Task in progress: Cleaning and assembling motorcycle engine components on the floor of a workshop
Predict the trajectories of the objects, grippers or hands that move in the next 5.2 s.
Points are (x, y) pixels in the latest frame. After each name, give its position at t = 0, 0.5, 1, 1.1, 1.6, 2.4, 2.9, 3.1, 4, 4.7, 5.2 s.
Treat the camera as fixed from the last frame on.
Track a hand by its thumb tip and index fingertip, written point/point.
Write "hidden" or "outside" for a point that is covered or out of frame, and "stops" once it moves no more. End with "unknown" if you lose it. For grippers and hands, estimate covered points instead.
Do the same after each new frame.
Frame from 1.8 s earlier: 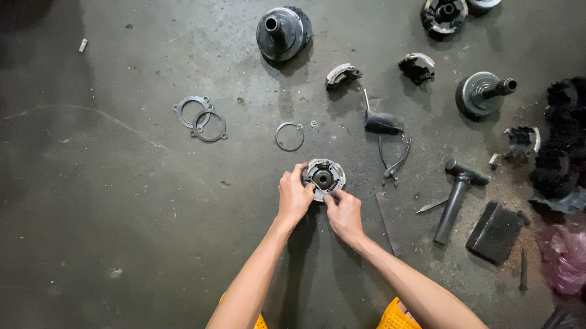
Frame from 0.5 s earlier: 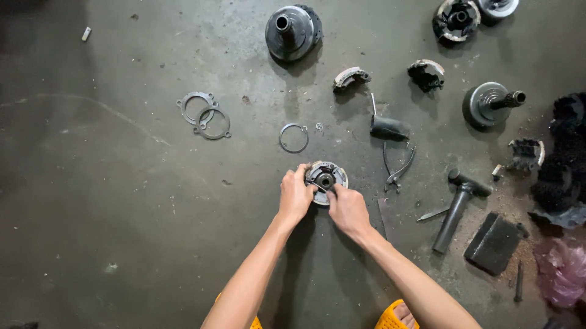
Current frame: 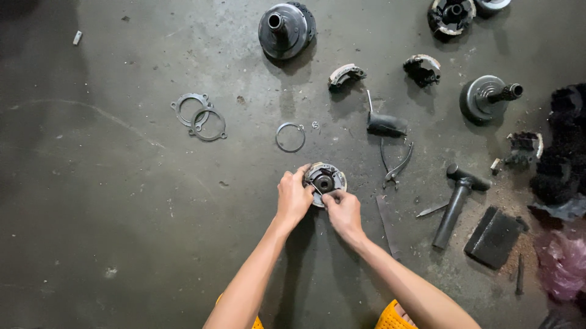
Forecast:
thin metal rod: (320, 193) (320, 192) (322, 191) (321, 191) (329, 187) (343, 179) (328, 188) (329, 192) (319, 205) (324, 202) (328, 203)
left hand: (313, 189)/(309, 167) (313, 189)/(310, 166) (313, 187)/(310, 168) (312, 188)/(310, 169) (313, 185)/(307, 175) (322, 207)/(302, 183) (316, 190)/(306, 163) (315, 190)/(308, 166) (308, 190)/(313, 172) (311, 193)/(311, 171) (313, 195)/(315, 172)
right hand: (327, 199)/(324, 201) (325, 200)/(323, 203) (324, 196)/(324, 196) (325, 195)/(326, 195) (327, 177)/(329, 170) (344, 186)/(349, 186) (338, 195)/(342, 196) (337, 199)/(340, 199) (321, 210)/(318, 214) (327, 210)/(327, 211) (330, 212)/(330, 213)

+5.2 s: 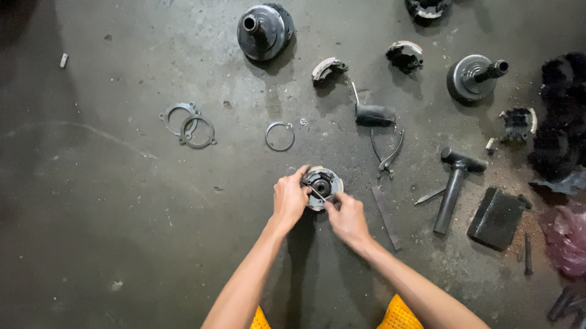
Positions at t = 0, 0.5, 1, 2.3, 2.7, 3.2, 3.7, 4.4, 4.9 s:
round centrifugal clutch assembly: (321, 187) (321, 187) (322, 186) (319, 192) (307, 164) stops
thin metal rod: (322, 197) (325, 195) (324, 197) hidden (414, 140) (422, 144) stops
metal pliers: (386, 157) (386, 157) (386, 157) (386, 157) (386, 157) (393, 176) (340, 164) (355, 158) (338, 163)
left hand: (308, 191)/(308, 168) (311, 195)/(306, 172) (311, 194)/(308, 167) (308, 184)/(309, 170) (292, 166)/(285, 148) (320, 184)/(299, 145) (324, 183)/(303, 148) (303, 193)/(314, 155) (318, 184)/(294, 149)
right hand: (326, 206)/(327, 207) (333, 201)/(336, 201) (328, 204)/(331, 203) (312, 178)/(315, 171) (405, 144)/(419, 142) (387, 177)/(387, 178) (334, 154)/(335, 169) (347, 147)/(343, 158) (329, 151)/(329, 165)

